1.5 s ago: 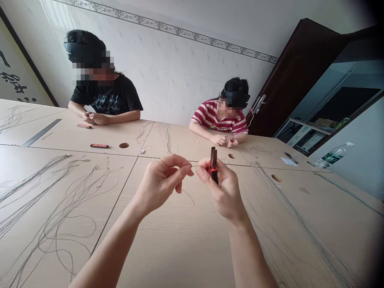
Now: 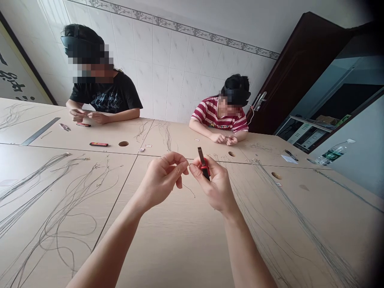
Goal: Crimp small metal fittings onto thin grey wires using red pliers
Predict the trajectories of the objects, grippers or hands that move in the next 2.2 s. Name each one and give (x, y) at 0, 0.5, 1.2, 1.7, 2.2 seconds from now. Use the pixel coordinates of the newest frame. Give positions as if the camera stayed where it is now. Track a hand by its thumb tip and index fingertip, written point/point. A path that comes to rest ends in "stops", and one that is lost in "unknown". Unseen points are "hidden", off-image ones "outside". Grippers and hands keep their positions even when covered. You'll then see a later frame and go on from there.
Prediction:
red and black pliers: (204, 165) (206, 162) (201, 156) (197, 156) (198, 157)
thin grey wire: (188, 166) (190, 161) (187, 158) stops
left hand: (189, 163)/(186, 172) (190, 161)/(190, 164) (186, 154)/(186, 161) (184, 154)/(182, 162) (183, 155)/(183, 162)
right hand: (191, 166)/(194, 173) (193, 161)/(196, 169) (189, 156)/(191, 164) (186, 157)/(189, 163) (186, 157)/(189, 163)

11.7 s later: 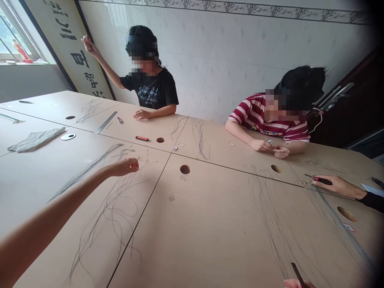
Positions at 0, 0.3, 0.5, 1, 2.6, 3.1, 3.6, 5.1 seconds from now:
red and black pliers: hidden hidden (209, 192) (143, 170) (141, 176) (146, 166) (183, 165) (254, 190)
thin grey wire: hidden hidden hidden hidden hidden hidden (163, 152) (234, 195)
loose bunch of grey wires: (108, 206) (108, 206) (108, 206) (113, 205) (105, 204) (104, 206) (126, 183) (126, 183)

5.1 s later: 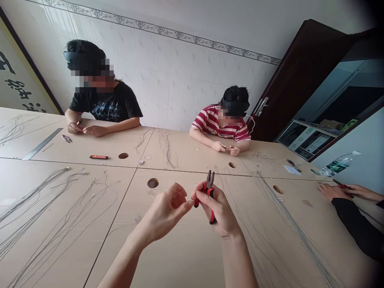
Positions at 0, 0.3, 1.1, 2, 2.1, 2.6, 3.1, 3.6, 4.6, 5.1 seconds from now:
red and black pliers: (208, 192) (207, 191) (202, 191) (202, 192) (202, 192) (199, 196) (205, 189) (205, 189) (209, 191) (209, 189)
thin grey wire: (193, 201) (192, 193) (190, 192) (184, 193) (185, 195) (186, 198) (191, 191) (190, 189) (189, 192) (188, 183)
left hand: (193, 199)/(187, 201) (190, 188)/(197, 189) (188, 191)/(190, 194) (175, 195)/(175, 202) (177, 198)/(177, 203) (179, 199)/(181, 205) (189, 190)/(187, 200) (185, 187)/(185, 199) (185, 188)/(182, 204) (182, 184)/(182, 193)
right hand: (197, 191)/(197, 192) (198, 193)/(198, 196) (194, 195)/(194, 195) (190, 194)/(189, 194) (190, 196)/(188, 195) (187, 197)/(191, 204) (192, 187)/(194, 197) (193, 187)/(193, 194) (196, 190)/(194, 190) (194, 188)/(195, 187)

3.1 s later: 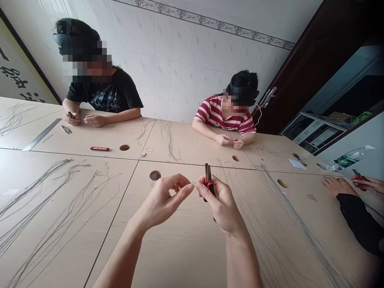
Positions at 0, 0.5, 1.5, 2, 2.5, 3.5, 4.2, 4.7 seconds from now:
red and black pliers: (210, 183) (211, 183) (214, 185) (215, 184) (205, 189) (218, 184) (217, 185) (216, 186)
thin grey wire: (195, 185) (194, 183) (194, 186) (192, 177) (189, 178) (197, 181) stops
left hand: (193, 185)/(191, 194) (189, 181)/(189, 194) (189, 183)/(186, 198) (186, 178)/(185, 187) (185, 181)/(190, 186) (183, 184)/(191, 176) (192, 182)/(192, 190) (194, 182)/(192, 187)
right hand: (196, 182)/(199, 191) (198, 182)/(198, 189) (200, 185)/(199, 184) (199, 182)/(200, 181) (194, 186)/(192, 179) (200, 180)/(203, 178) (198, 183)/(201, 181) (197, 183)/(200, 182)

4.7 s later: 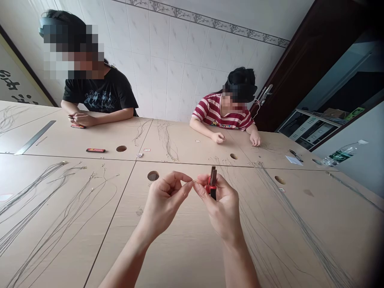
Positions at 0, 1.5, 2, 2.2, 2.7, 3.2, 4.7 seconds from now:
red and black pliers: (213, 185) (211, 187) (213, 188) (206, 189) (209, 190) (208, 191) (206, 194)
right hand: (195, 182)/(197, 182) (195, 184)/(197, 182) (198, 184)/(201, 184) (194, 186)/(196, 190) (195, 184)/(199, 192) (195, 185)/(198, 193) (196, 192)/(197, 196)

